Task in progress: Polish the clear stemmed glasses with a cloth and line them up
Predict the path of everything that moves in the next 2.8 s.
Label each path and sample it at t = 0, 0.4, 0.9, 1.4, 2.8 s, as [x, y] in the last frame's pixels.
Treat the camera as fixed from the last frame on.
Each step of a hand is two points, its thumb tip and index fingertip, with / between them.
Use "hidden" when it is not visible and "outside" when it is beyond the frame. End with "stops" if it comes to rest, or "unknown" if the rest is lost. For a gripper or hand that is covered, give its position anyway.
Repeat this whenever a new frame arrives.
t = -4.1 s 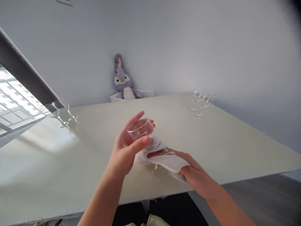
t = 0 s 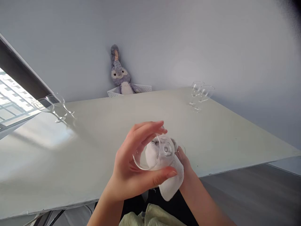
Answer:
white polishing cloth: [167, 173] [164, 161] [170, 138] [191, 155] [255, 179]
clear stemmed glass: [156, 153] [143, 139] [170, 131] [204, 125] [230, 96]
left hand: [174, 174]/[160, 124] [162, 164]/[140, 103] [186, 155]/[176, 98] [210, 150]/[199, 93] [229, 105]/[211, 85]
right hand: [163, 136]/[164, 145] [171, 137]/[165, 146] [179, 126]/[168, 129] [184, 131]/[183, 140] [264, 178]/[263, 167]

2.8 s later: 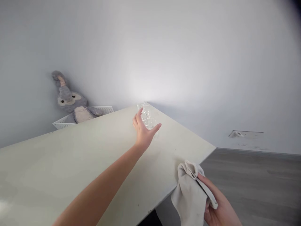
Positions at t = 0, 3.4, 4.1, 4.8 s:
white polishing cloth: [192, 193] [125, 184] [112, 156] [41, 172]
clear stemmed glass: hidden outside [88, 167] [72, 168]
left hand: [159, 125]/[143, 110] outside [63, 185]/[68, 184] [52, 187]/[51, 193]
right hand: [196, 191]/[196, 175] [125, 185]/[135, 161] [132, 136]/[108, 148] [52, 151]/[55, 164]

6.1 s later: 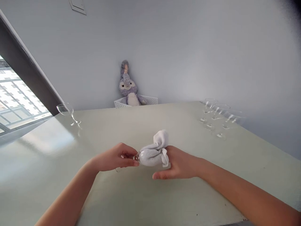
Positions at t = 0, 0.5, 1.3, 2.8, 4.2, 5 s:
white polishing cloth: [158, 143] [156, 145] [159, 139] [168, 141] [157, 144] [151, 151]
clear stemmed glass: [145, 156] [149, 145] [149, 143] [159, 143] [151, 141] [145, 145]
left hand: [140, 164]/[129, 167] [138, 148]/[142, 143] [136, 144]/[143, 138] [143, 145]/[149, 140] [143, 144]/[141, 145] [133, 149]/[135, 157]

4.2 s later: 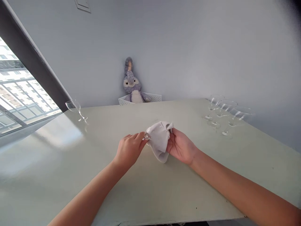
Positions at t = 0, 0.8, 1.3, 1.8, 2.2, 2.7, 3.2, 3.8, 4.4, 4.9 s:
white polishing cloth: [159, 139] [153, 145] [166, 144] [166, 134] [167, 141] [168, 128] [165, 135] [164, 146] [168, 154] [169, 169]
clear stemmed glass: [153, 136] [147, 140] [160, 143] [158, 133] [141, 127] [135, 118] [150, 117] [150, 123] [152, 125] [154, 128]
left hand: [145, 139]/[143, 139] [135, 144]/[137, 150] [151, 145]/[148, 151] [149, 141]/[148, 141] [143, 132]/[144, 126] [135, 120]/[138, 112] [151, 122]/[152, 114] [152, 127]/[153, 121] [156, 131]/[158, 124] [158, 137]/[161, 126]
right hand: [165, 127]/[162, 128] [151, 143]/[147, 147] [161, 128]/[173, 138] [165, 131]/[163, 137] [171, 120]/[171, 126] [177, 115]/[172, 119] [174, 119]/[164, 127] [160, 139]/[159, 140] [166, 142]/[166, 146] [169, 144]/[171, 149]

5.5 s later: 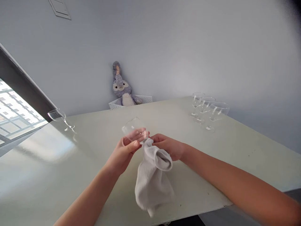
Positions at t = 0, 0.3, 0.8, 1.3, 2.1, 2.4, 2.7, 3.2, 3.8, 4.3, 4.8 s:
white polishing cloth: [153, 176] [143, 180] [147, 144] [143, 150] [136, 157] [133, 162] [137, 158] [145, 156] [246, 201] [256, 198] [255, 191]
clear stemmed glass: [137, 133] [133, 138] [123, 124] [125, 126] [131, 131] [136, 132] [132, 131] [120, 126] [157, 125] [215, 133] [218, 129]
left hand: [138, 141]/[145, 131] [126, 145]/[140, 129] [121, 127]/[127, 118] [121, 126]/[132, 123] [128, 130]/[137, 129] [131, 131]/[141, 131] [129, 129]/[138, 130] [117, 124]/[127, 123] [164, 129]/[160, 118] [240, 133]/[224, 123] [245, 127]/[219, 120]
right hand: [147, 149]/[153, 153] [149, 150]/[148, 153] [155, 124]/[153, 130] [144, 152]/[138, 142] [141, 157]/[136, 159] [139, 163]/[141, 165] [142, 158]/[143, 163] [148, 131]/[150, 136] [254, 161]/[241, 159] [275, 172]/[253, 164] [275, 172]/[255, 165]

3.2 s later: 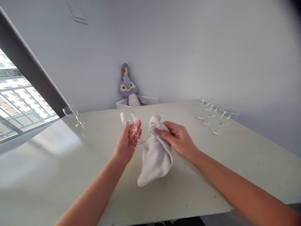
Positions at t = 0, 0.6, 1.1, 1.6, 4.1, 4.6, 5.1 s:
white polishing cloth: [156, 154] [255, 205] [266, 204] [265, 197] hidden [178, 127] [146, 138]
clear stemmed glass: [131, 124] [168, 125] [233, 138] [235, 133] [230, 125] stops
clear stemmed glass: [73, 115] [73, 115] hidden hidden [83, 109] [142, 122] [145, 127]
left hand: [128, 123]/[138, 122] [174, 129]/[170, 119] [251, 138]/[234, 128] [257, 134]/[229, 125] [91, 112]/[92, 114] [142, 133]/[143, 135] unknown
right hand: [159, 131]/[160, 135] [266, 167]/[251, 165] [287, 180]/[264, 171] [287, 180]/[266, 172] unknown

